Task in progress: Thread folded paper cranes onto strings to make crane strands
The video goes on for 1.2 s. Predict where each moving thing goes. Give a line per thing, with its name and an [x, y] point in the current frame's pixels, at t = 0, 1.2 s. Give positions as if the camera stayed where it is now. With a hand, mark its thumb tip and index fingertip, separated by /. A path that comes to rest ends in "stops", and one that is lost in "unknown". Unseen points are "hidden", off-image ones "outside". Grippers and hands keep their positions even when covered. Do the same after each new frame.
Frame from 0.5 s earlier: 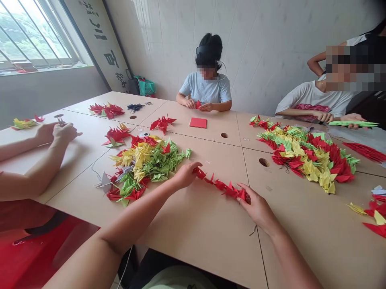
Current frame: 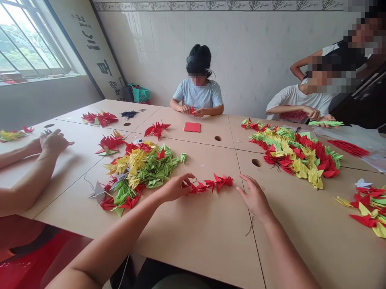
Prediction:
left hand: [191, 189]/[196, 179] [191, 191]/[188, 184]

